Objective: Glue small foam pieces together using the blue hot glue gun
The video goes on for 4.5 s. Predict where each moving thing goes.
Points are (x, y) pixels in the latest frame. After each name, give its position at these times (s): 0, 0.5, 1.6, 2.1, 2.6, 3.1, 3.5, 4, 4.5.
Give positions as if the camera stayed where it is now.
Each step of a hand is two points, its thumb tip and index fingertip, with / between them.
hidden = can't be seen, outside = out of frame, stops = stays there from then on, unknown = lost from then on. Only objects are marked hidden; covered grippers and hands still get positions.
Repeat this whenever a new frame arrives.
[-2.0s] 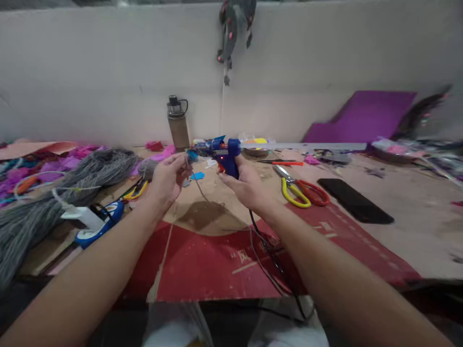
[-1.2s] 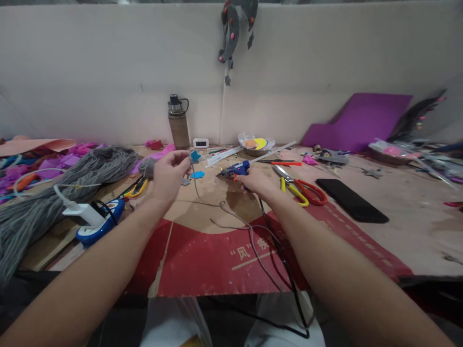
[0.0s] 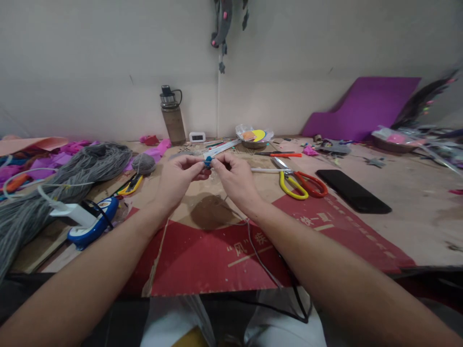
blue hot glue gun: (241, 173) (241, 173) (241, 173) (241, 173) (241, 173) (241, 173) (241, 173) (225, 169) (231, 167)
blue foam star on gray string: (208, 163) (206, 164) (212, 168) (210, 174) (206, 172) (206, 165) (196, 155) (182, 149) (180, 151)
left hand: (208, 162)/(206, 162) (205, 162)/(204, 164) (208, 166)/(211, 168) (211, 176)/(210, 175) (203, 172)/(203, 176) (205, 167)/(202, 171) (195, 160)/(192, 160) (181, 154)/(181, 156) (179, 155)/(180, 158)
right hand: (213, 160)/(213, 168) (210, 162)/(214, 173) (213, 164)/(215, 168) (211, 173)/(212, 177) (212, 170)/(211, 158) (211, 169)/(212, 176) (201, 181)/(199, 189) (234, 166)/(232, 169) (237, 173)/(238, 176)

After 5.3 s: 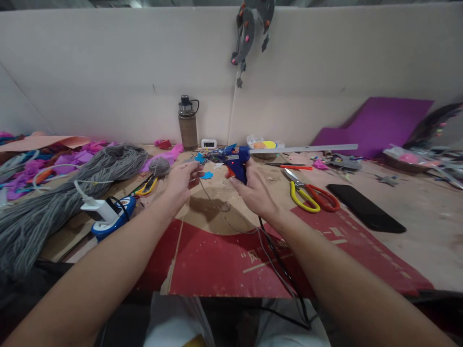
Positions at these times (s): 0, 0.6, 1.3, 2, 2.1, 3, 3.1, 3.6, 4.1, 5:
blue hot glue gun: (235, 159) (232, 160) (233, 161) (234, 162) (234, 161) (247, 176) (248, 177) (265, 177) stops
blue foam star on gray string: (200, 159) (201, 157) (201, 157) (200, 156) (200, 157) (207, 157) (209, 158) (217, 162) (219, 162) (225, 163)
left hand: (200, 163)/(199, 165) (203, 161)/(200, 165) (203, 161)/(200, 164) (201, 162)/(200, 164) (201, 163)/(200, 164) (206, 162)/(203, 163) (207, 163)/(205, 162) (214, 166)/(213, 166) (217, 166)/(215, 168) (226, 169)/(224, 171)

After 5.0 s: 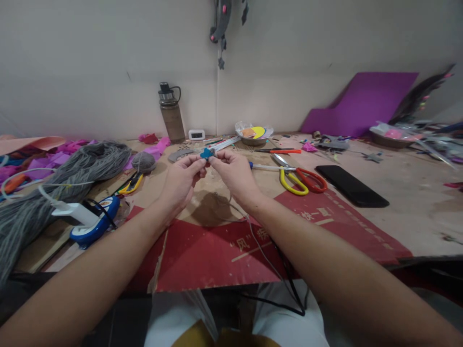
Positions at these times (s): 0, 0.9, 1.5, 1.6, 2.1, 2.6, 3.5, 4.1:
blue foam star on gray string: (207, 153) (205, 165) (201, 160) (202, 159) (203, 159) (203, 160) (216, 156) (213, 160)
left hand: (208, 160)/(206, 162) (208, 171)/(205, 175) (207, 164)/(202, 169) (207, 164)/(203, 168) (208, 164)/(206, 166) (208, 165)/(205, 167) (202, 164)/(200, 172) (197, 164)/(195, 168)
right hand: (209, 157)/(209, 161) (211, 169)/(213, 168) (209, 166)/(213, 172) (208, 165)/(214, 173) (209, 164)/(209, 162) (207, 164)/(209, 164) (220, 159)/(233, 164) (218, 163)/(225, 165)

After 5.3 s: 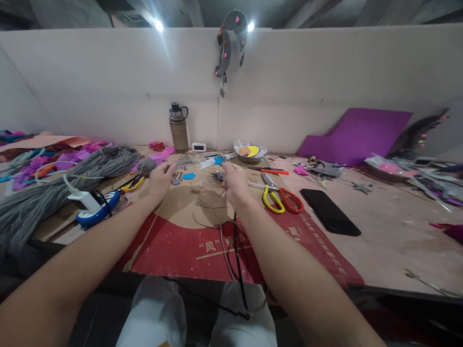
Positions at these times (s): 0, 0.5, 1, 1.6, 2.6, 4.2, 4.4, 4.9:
blue foam star on gray string: (218, 160) (217, 162) (212, 167) (211, 169) stops
small gray foam star: (176, 181) (176, 181) (176, 181) (175, 174) (172, 171) (156, 161) (157, 160) (158, 171)
left hand: (176, 165)/(178, 166) (167, 162)/(162, 172) (178, 180)/(178, 175) (176, 179)/(183, 165) (176, 177)/(178, 159) (156, 150)/(161, 159) (155, 151)/(158, 160) (168, 174)/(163, 169)
right hand: (220, 164)/(223, 169) (219, 166)/(224, 170) (214, 169)/(220, 174) (214, 173)/(218, 176) stops

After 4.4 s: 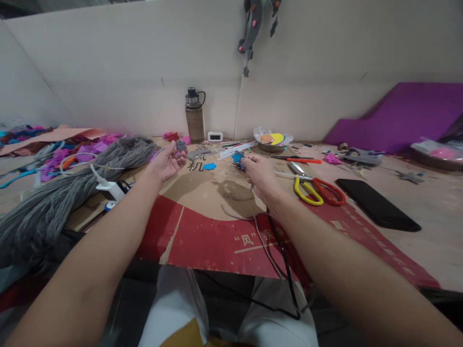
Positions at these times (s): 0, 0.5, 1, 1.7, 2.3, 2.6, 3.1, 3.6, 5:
blue hot glue gun: (239, 166) (239, 166) (239, 166) (239, 166) (239, 166) (239, 166) (239, 166) hidden (236, 147)
blue foam star on gray string: (237, 157) (237, 157) (235, 158) (222, 167) (214, 159) (212, 157) (208, 153) (198, 148) (197, 148)
small gray foam star: (181, 146) (182, 159) (183, 170) (183, 170) hidden hidden hidden hidden hidden
left hand: (175, 137)/(179, 147) (188, 163)/(182, 158) unknown
right hand: (241, 161)/(245, 164) (242, 161)/(244, 164) (239, 161)/(244, 166) (225, 170)/(227, 173) (224, 167)/(225, 173) (223, 171)/(222, 177) (218, 179)/(217, 186) unknown

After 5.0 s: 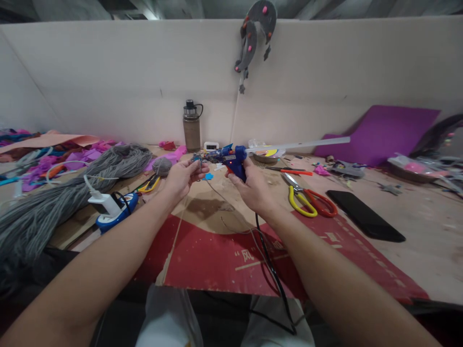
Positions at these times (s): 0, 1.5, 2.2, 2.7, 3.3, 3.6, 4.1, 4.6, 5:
blue hot glue gun: (234, 159) (233, 160) (235, 159) (233, 160) (246, 158) (245, 177) (259, 182) stops
blue foam star on gray string: (197, 159) (198, 159) (197, 159) (198, 159) (196, 159) (200, 160) (211, 164) (214, 166) (216, 166)
left hand: (200, 161)/(203, 163) (201, 162)/(204, 164) (200, 161)/(204, 164) (201, 161)/(204, 164) (202, 161)/(201, 163) (205, 162)/(204, 164) (213, 167)/(212, 170) (218, 169)/(217, 170) (220, 170)/(218, 171)
right hand: (229, 173)/(229, 159) (229, 175)/(227, 160) (230, 173)/(230, 159) (230, 175)/(228, 162) (238, 170)/(239, 165) (245, 180)/(251, 182) (214, 172)/(224, 165) (222, 168)/(222, 173) (224, 168)/(225, 175)

